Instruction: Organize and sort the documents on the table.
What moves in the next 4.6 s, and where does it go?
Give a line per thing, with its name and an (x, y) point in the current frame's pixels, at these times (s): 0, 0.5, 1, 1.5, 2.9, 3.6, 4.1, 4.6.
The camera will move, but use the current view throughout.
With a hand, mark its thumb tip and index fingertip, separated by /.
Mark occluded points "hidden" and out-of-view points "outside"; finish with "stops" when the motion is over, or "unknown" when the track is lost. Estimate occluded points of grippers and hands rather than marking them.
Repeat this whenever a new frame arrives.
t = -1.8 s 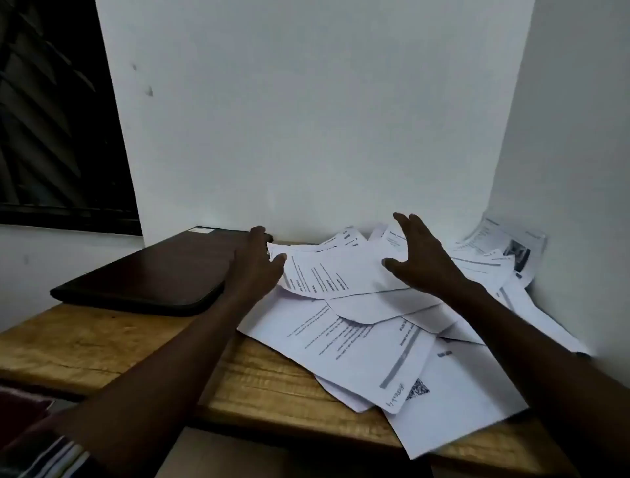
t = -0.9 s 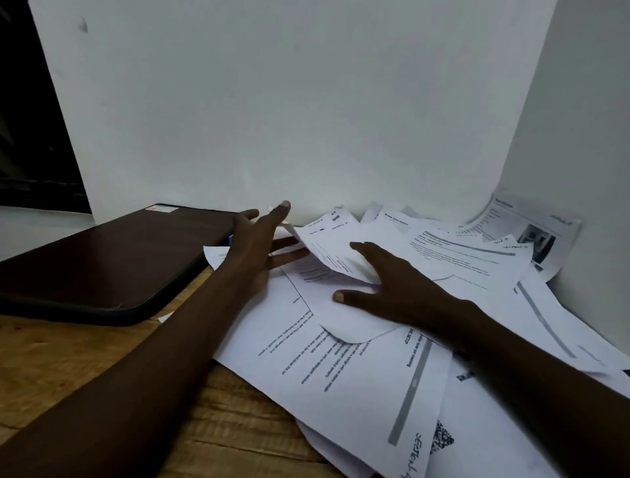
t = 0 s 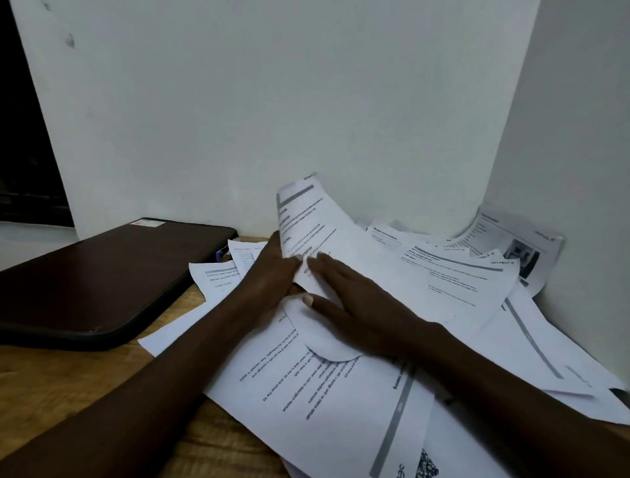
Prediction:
stack of printed papers: (340, 246) (311, 280) (295, 288) (298, 299) (245, 216) (236, 204) (326, 280) (340, 289)
text sheet marked Section 4: (325, 394) (325, 394) (325, 394) (325, 394) (325, 394) (382, 255) hidden hidden
white sheet with curled corner: (325, 337) (355, 320) (376, 308) (389, 313) hidden hidden hidden hidden
left hand: (299, 255)/(299, 235) (260, 235)/(261, 235) (242, 246)/(245, 246) (247, 253)/(252, 254) (195, 224)/(191, 214) (192, 218)/(198, 211) (273, 242)/(293, 239) (289, 255)/(300, 240)
right hand: (307, 296)/(311, 252) (373, 263)/(373, 252) (415, 301)/(440, 272) (371, 314)/(402, 298) outside/(268, 366) (444, 230)/(416, 220) unknown

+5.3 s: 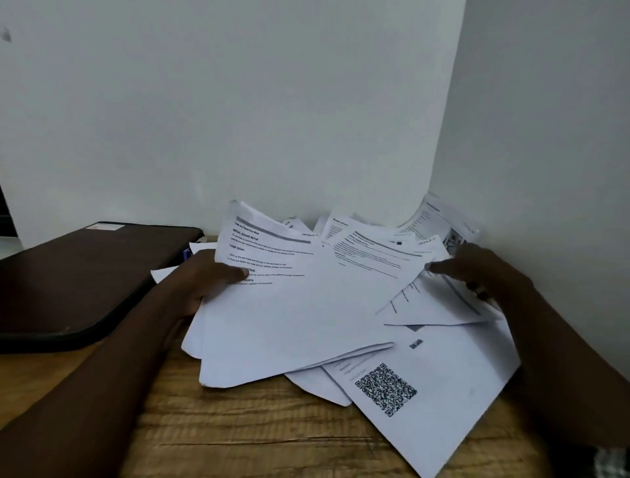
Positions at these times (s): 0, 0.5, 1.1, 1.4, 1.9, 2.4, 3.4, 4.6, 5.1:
stack of printed papers: (285, 301) (281, 288) (276, 298) (268, 279) (272, 277) (283, 270) (288, 286) (293, 258) (276, 272)
sheet with dense text: (369, 266) (360, 227) (340, 254) (329, 241) stops
text sheet with grey header: (433, 299) (416, 277) (405, 276) (386, 251) (396, 293) stops
sheet with photos and QR code: (445, 227) (445, 227) (445, 227) (412, 186) (359, 119) (284, 252) (283, 275) hidden hidden
sheet with photos and QR code: hidden hidden hidden hidden (444, 248) (444, 248) (445, 244) (290, 252) (274, 264)
left hand: (252, 280)/(255, 263) (253, 269)/(253, 248) (241, 275)/(244, 257) (229, 256)/(232, 243) (227, 244)/(230, 238) (216, 220)/(237, 228) (251, 253)/(253, 244) (242, 222)/(253, 211) unknown
right hand: (429, 269)/(450, 265) (413, 245)/(412, 241) (381, 267)/(381, 268) (407, 170)/(388, 221) (416, 130)/(418, 92) (330, 251)/(331, 221) (430, 264)/(451, 267) (331, 185)/(325, 177) (374, 249)/(394, 252)

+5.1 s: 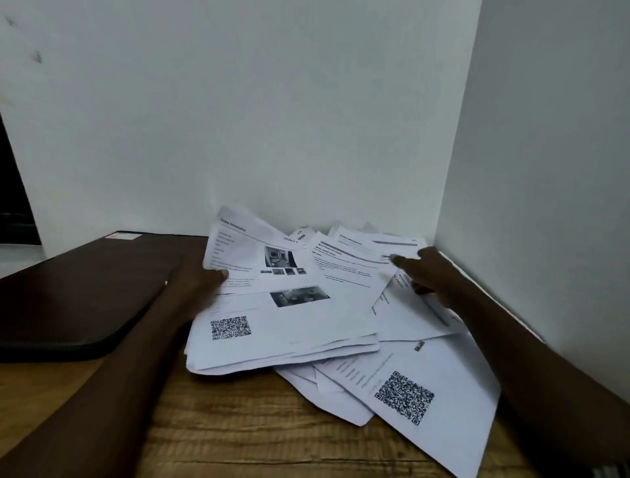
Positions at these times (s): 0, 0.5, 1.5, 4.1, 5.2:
stack of printed papers: (288, 284) (274, 295) (277, 311) (259, 291) (294, 272)
sheet with dense text: (349, 274) (376, 223) (275, 281) hidden hidden
text sheet with grey header: (413, 310) (413, 310) (413, 310) (352, 331) (288, 261)
sheet with photos and QR code: (286, 276) (273, 285) hidden hidden hidden
sheet with photos and QR code: (379, 246) (378, 248) (375, 252) (279, 252) hidden
right hand: (387, 259)/(407, 263) (414, 242)/(411, 238) (394, 255)/(417, 252) (381, 238)/(383, 243) (329, 242)/(320, 244)

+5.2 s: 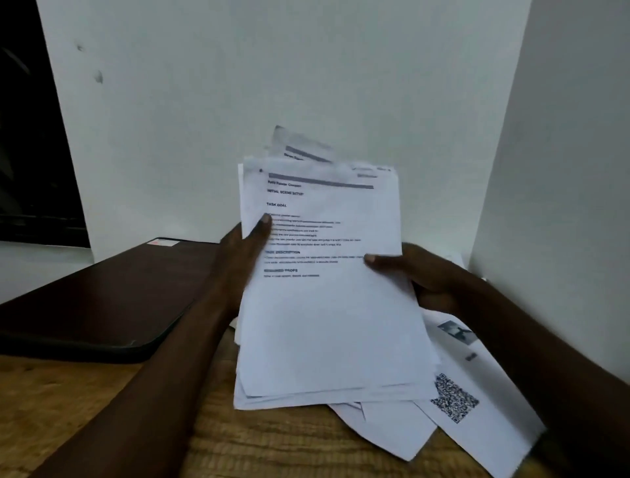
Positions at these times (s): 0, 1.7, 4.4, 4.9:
stack of printed papers: (330, 286) (299, 297) hidden (288, 312)
text sheet with grey header: (330, 276) (298, 292) hidden hidden
sheet with large QR code: (477, 404) (477, 404) hidden (339, 323)
left hand: (272, 216)/(280, 219) (269, 272)/(261, 273) unknown
right hand: (367, 257)/(355, 258) (419, 296)/(430, 292) unknown

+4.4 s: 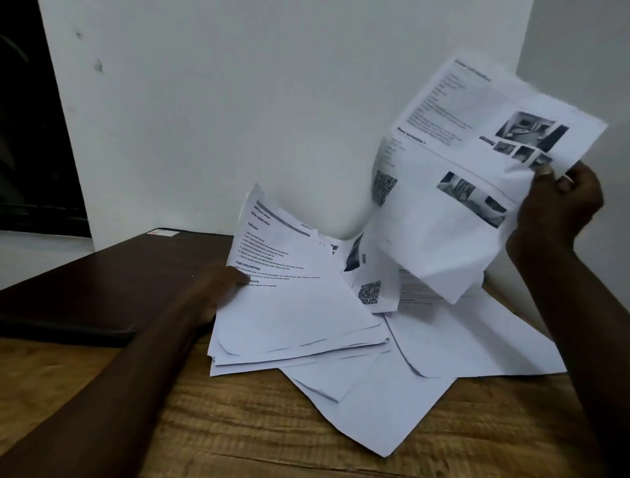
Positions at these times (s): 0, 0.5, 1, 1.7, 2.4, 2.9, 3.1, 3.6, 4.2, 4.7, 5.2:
stack of printed papers: hidden (285, 302) (301, 316) (304, 317) (303, 300) (328, 303) (328, 310) (306, 320) (303, 321) (298, 319) (304, 307)
sheet with large QR code: hidden (335, 312) (306, 307) (309, 308) (303, 285) hidden hidden hidden hidden hidden hidden
text sheet with grey header: (472, 335) (472, 335) (472, 335) (480, 335) (455, 194) (342, 287) (332, 300) (305, 309) (300, 317) (299, 309) (305, 297)
sheet with photos and QR code: (366, 271) (366, 271) (366, 271) (366, 271) (366, 271) (366, 271) (366, 271) (366, 271) (363, 282) (359, 277) (381, 259)

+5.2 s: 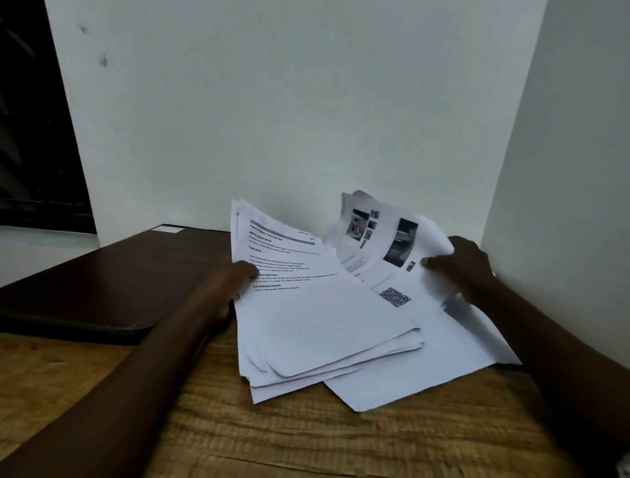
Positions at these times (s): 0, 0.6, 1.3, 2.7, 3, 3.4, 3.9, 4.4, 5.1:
stack of printed papers: (310, 306) (309, 314) (305, 317) (301, 278) (295, 252) (289, 251) (310, 120) (292, 213) (298, 263)
text sheet with grey header: (315, 296) (304, 303) hidden hidden hidden hidden hidden hidden hidden
sheet with photos and QR code: (394, 256) (355, 224) (301, 287) (301, 268) (291, 242) (284, 235) (310, 116) (292, 217) (299, 253)
text sheet with grey header: (389, 248) (389, 248) (389, 248) (482, 141) (416, 171) hidden hidden hidden hidden
left hand: (255, 278)/(262, 271) (250, 260)/(261, 262) (255, 276)/(264, 270) (255, 252)/(257, 240) (238, 231)/(238, 225) (231, 232)/(228, 206) (264, 116)/(253, 87) (252, 187)/(246, 164) (266, 229)/(261, 237)
right hand: (417, 264)/(431, 256) (386, 249)/(396, 242) (342, 312)/(335, 292) (526, 190)/(516, 208) (443, 211)/(436, 214) (365, 230)/(345, 231) (379, 160)/(375, 139) (340, 171)/(336, 156) (381, 287)/(386, 279)

